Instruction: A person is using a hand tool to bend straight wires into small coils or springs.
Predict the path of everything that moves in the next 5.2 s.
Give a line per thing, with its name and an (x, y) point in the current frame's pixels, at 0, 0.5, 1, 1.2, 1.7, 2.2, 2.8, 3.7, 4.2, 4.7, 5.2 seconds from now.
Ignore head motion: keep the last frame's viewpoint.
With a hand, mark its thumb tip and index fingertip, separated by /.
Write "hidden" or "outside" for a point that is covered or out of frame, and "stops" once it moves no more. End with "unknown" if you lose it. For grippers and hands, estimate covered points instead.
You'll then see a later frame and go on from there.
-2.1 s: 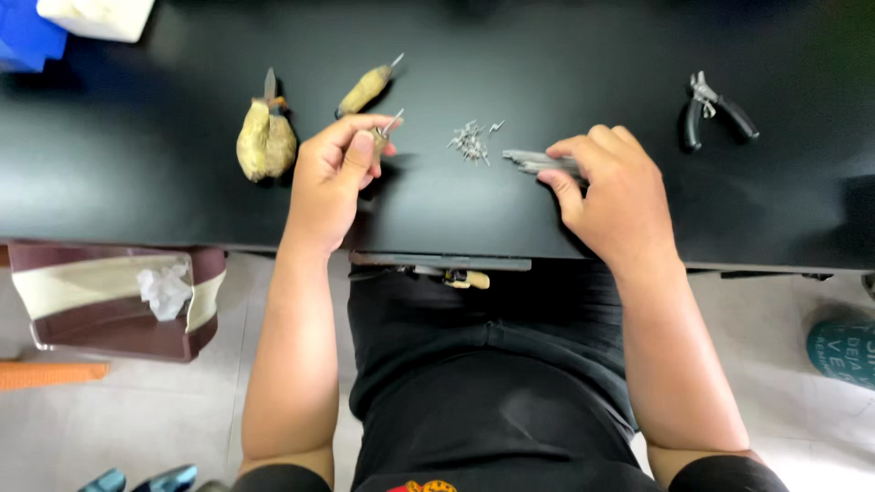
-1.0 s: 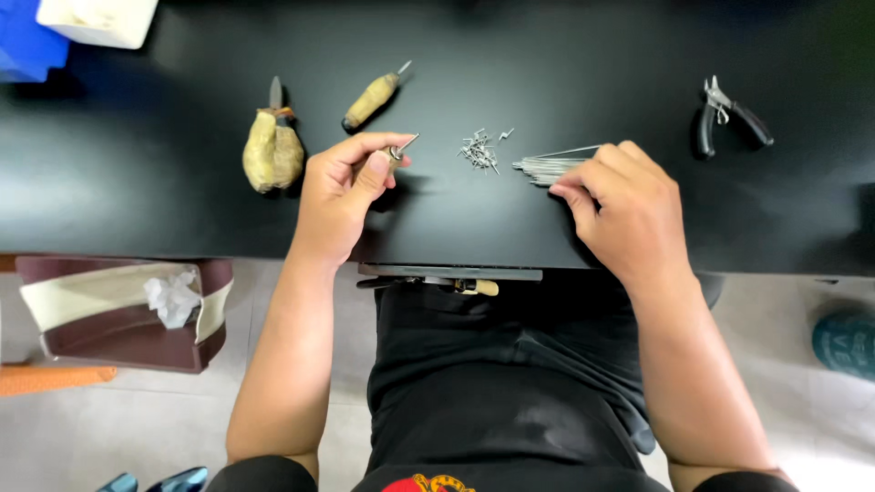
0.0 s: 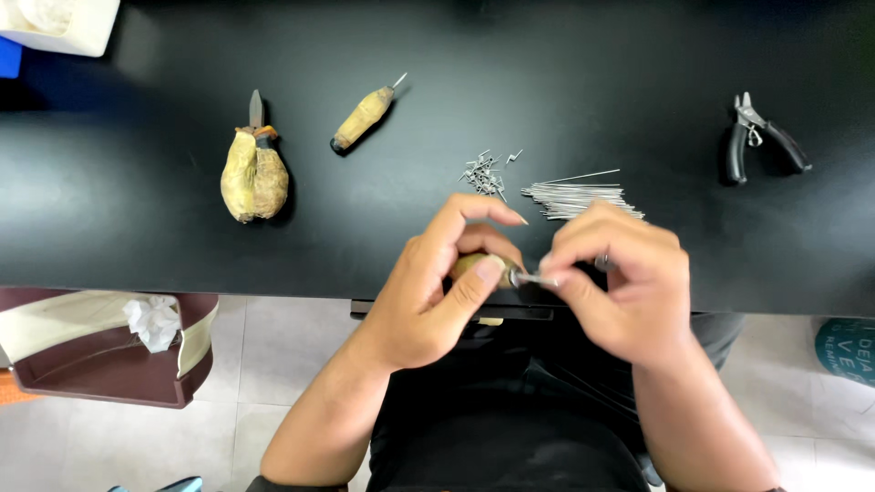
wooden-handled mandrel tool: (485, 269) (492, 288) (493, 286) (498, 279) (496, 258) (486, 266) (516, 282) (505, 265) (502, 266) (504, 263) (506, 259)
black cylindrical winding tool: (603, 260) hidden hidden hidden (564, 259) (552, 262) (548, 280) (543, 261) (542, 261) (539, 260) (537, 255)
thin metal wire: hidden hidden hidden hidden (514, 218) (508, 235) (534, 326) (521, 254) stops
left hand: (498, 261)/(513, 226) (513, 285)/(527, 240) (517, 286)/(530, 238) (521, 284)/(544, 255) (493, 256)/(516, 231) (488, 263)/(507, 247) (519, 287)/(533, 255) (501, 254)/(518, 248) (495, 256)/(513, 249) (501, 261)/(507, 253) (483, 245)/(497, 267)
right hand: (543, 261)/(550, 273) (538, 269)/(535, 294) (533, 271)/(532, 291) (544, 262)/(554, 267) (562, 269)/(551, 238) (565, 259)/(554, 263) (565, 285)/(565, 275) (566, 257)/(567, 276) (568, 259)/(565, 273) (564, 246)/(570, 277) (552, 235)/(557, 281)

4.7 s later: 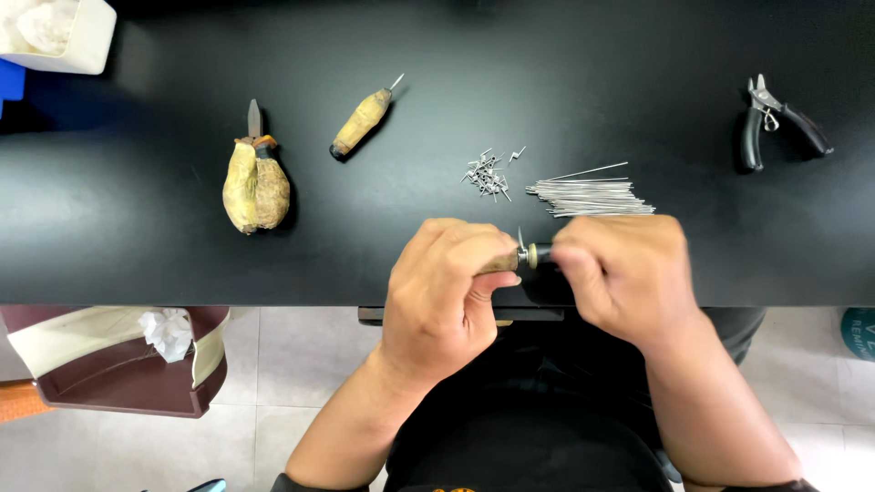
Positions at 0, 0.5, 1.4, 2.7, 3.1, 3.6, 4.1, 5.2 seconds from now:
wooden-handled mandrel tool: (502, 260) (505, 255) (442, 206) (495, 301) (500, 285) (498, 256) (507, 276) (512, 258)
black cylindrical winding tool: (541, 254) (539, 248) hidden hidden (630, 260) (556, 249) (540, 271) (547, 253)
thin metal wire: hidden hidden hidden hidden (549, 250) (512, 211) (528, 245) (522, 268)
left hand: (498, 259)/(505, 249) (481, 241)/(496, 264) (456, 203)/(447, 193) (516, 300)/(541, 242) (509, 289)/(539, 262) (493, 250)/(516, 229) (511, 274)/(529, 256) (494, 236)/(532, 224)
right hand: (566, 238)/(574, 270) (553, 227)/(562, 274) (584, 185)/(593, 206) (531, 295)/(539, 312) (548, 271)/(575, 240) (566, 244)/(549, 231) (553, 268)/(550, 269) (570, 229)/(571, 285)

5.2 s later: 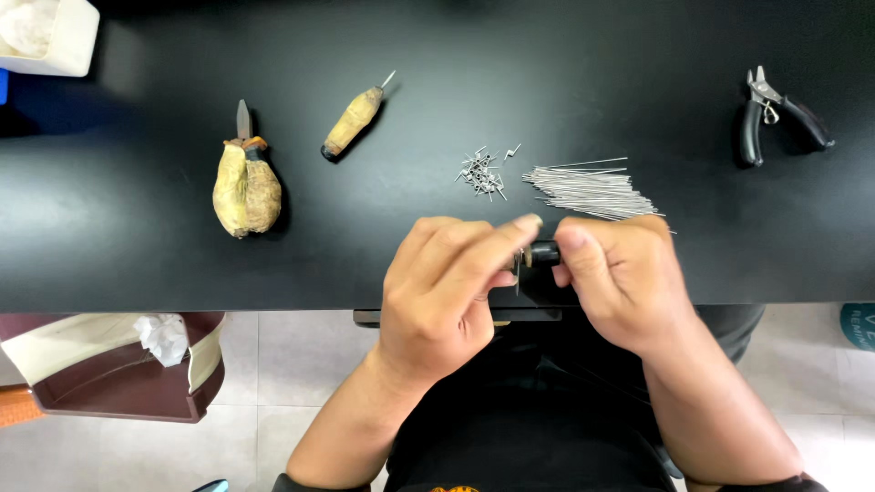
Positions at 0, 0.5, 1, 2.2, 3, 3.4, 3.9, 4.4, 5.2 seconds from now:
wooden-handled mandrel tool: (507, 261) (500, 257) (501, 258) (428, 204) (319, 393) (362, 353) (350, 343) (295, 345) (478, 284)
black cylindrical winding tool: (544, 254) (544, 250) (545, 252) hidden (643, 223) (641, 221) (638, 218) hidden hidden
thin metal wire: (518, 271) (521, 251) (523, 252) hidden hidden hidden hidden hidden hidden
left hand: (489, 239)/(528, 226) (491, 240)/(513, 233) (497, 251)/(511, 237) (443, 206)/(439, 197) (321, 353)/(343, 347) (367, 336)/(385, 335) (351, 332)/(365, 329) (336, 348)/(346, 302) (485, 280)/(506, 245)
right hand: (567, 230)/(569, 286) (574, 228)/(583, 275) (572, 232)/(575, 277) (500, 388)/(526, 397) (584, 202)/(601, 181) (571, 211)/(593, 184) (571, 206)/(592, 178) (584, 188)/(595, 215) (546, 271)/(550, 278)

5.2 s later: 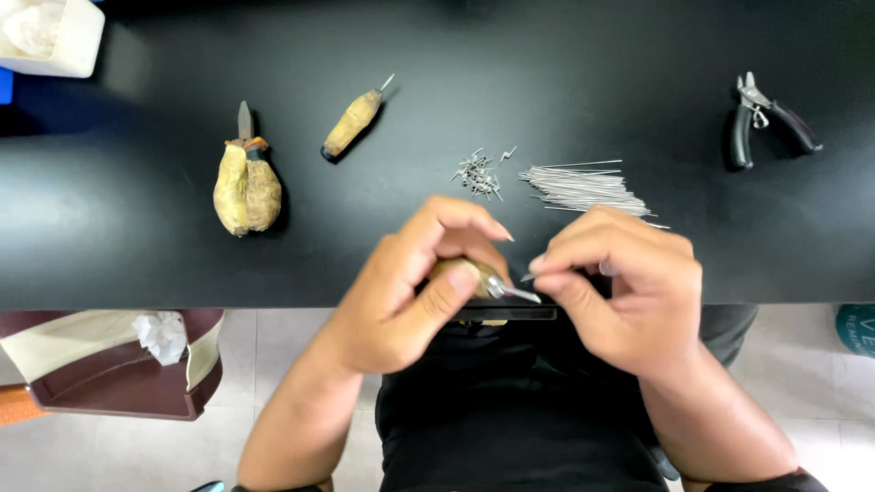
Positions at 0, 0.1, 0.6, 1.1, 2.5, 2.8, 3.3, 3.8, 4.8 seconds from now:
wooden-handled mandrel tool: (469, 276) (472, 282) (481, 294) (483, 283) (487, 283) (501, 284) (505, 274) (495, 257) (489, 257)
black cylindrical winding tool: hidden hidden hidden (613, 272) (533, 280) (537, 277) (544, 265) (532, 253) (531, 254)
thin metal wire: (528, 277) (518, 290) hidden hidden (516, 249) (525, 333) (513, 300) (504, 273) (507, 256)
left hand: (475, 272)/(496, 239) (483, 278)/(503, 245) (498, 292)/(514, 252) (499, 284)/(525, 264) (493, 280)/(515, 268) (507, 290)/(518, 258) (484, 259)/(526, 246) (473, 240)/(517, 233) (473, 241)/(502, 229)
right hand: (536, 265)/(540, 272) (527, 276)/(528, 286) (520, 276)/(524, 298) (542, 249)/(560, 249) (544, 283)/(538, 286) (547, 297)/(552, 277) (562, 270)/(552, 278) (547, 229)/(570, 291) (545, 229)/(547, 287)

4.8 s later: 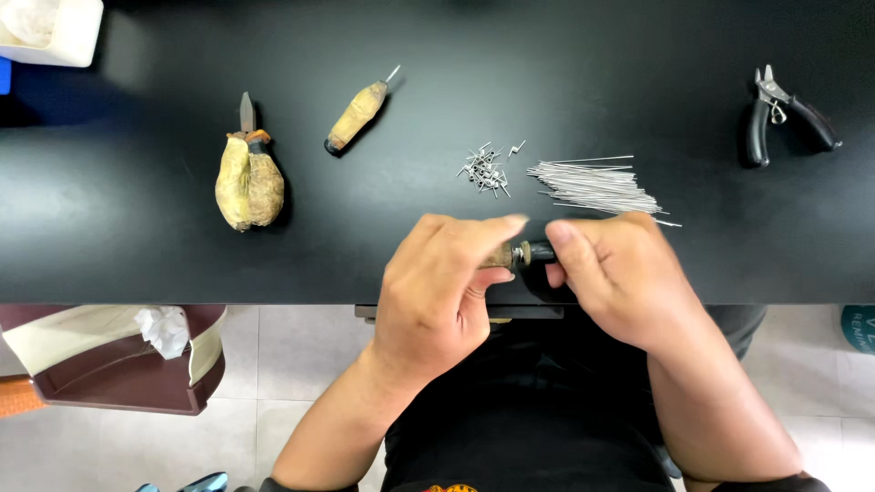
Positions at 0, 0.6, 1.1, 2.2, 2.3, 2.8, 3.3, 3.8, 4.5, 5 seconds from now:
wooden-handled mandrel tool: (499, 256) (500, 254) (448, 208) (487, 301) (486, 300) (485, 293) (483, 255) (481, 259) (495, 262) (495, 255)
thin metal wire: hidden hidden hidden hidden hidden hidden (500, 208) (504, 215) (521, 229) (524, 287)
left hand: (482, 238)/(513, 227) (473, 244)/(488, 269) (467, 208)/(456, 197) (499, 301)/(533, 238) (499, 298)/(532, 237) (509, 301)/(532, 251) (476, 246)/(504, 227) (483, 253)/(503, 234) (494, 263)/(494, 260) (494, 263)/(497, 250)
right hand: (556, 226)/(556, 284) (548, 219)/(555, 286) (572, 196)/(591, 174) (530, 294)/(535, 304) (527, 290)/(534, 307) (538, 274)/(537, 297) (549, 258)/(542, 232) (562, 240)/(553, 246) (551, 249)/(548, 236) (562, 230)/(551, 233)

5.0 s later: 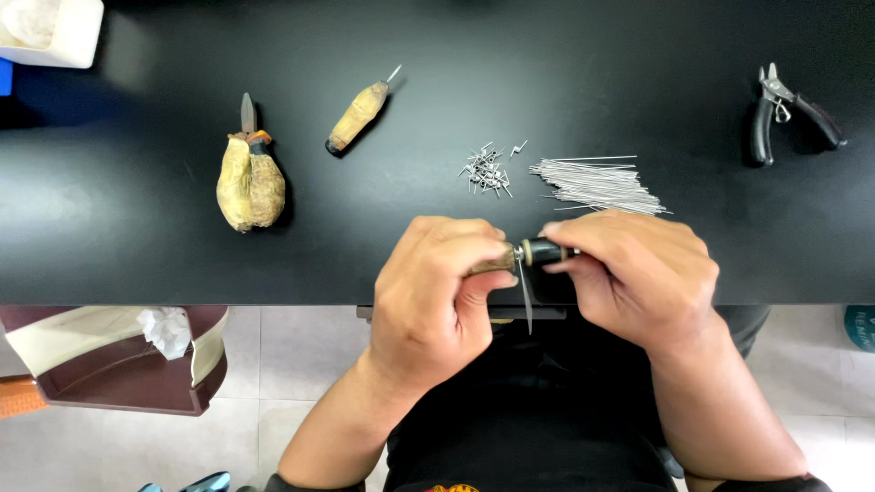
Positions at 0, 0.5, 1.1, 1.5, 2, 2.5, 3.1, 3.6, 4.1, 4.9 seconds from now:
wooden-handled mandrel tool: (496, 258) (499, 258) (497, 258) (508, 257) (479, 243) (442, 213) (487, 270) (499, 304) (492, 289) (490, 255)
black cylindrical winding tool: (545, 251) (543, 249) (547, 249) (554, 248) (563, 228) (594, 240) (639, 256) hidden hidden (562, 247)
thin metal wire: (525, 290) (513, 270) (524, 264) (523, 254) (514, 232) hidden hidden hidden hidden hidden
thin metal wire: hidden hidden hidden hidden hidden hidden (558, 265) hidden hidden (507, 211)
left hand: (495, 266)/(498, 253) (491, 234)/(523, 231) (489, 244)/(508, 246) (499, 238)/(527, 231) (493, 241)/(475, 220) (461, 202)/(452, 196) (502, 268)/(526, 228) (516, 304)/(548, 245) (516, 299)/(538, 252) (484, 248)/(511, 229)
right hand: (564, 232)/(552, 235) (568, 236)/(561, 245) (552, 240)/(555, 233) (538, 254)/(550, 234) (558, 234)/(526, 200) (595, 177)/(601, 203) (563, 248)/(571, 258) (535, 290)/(542, 311) (562, 258)/(546, 287) (574, 230)/(561, 234)

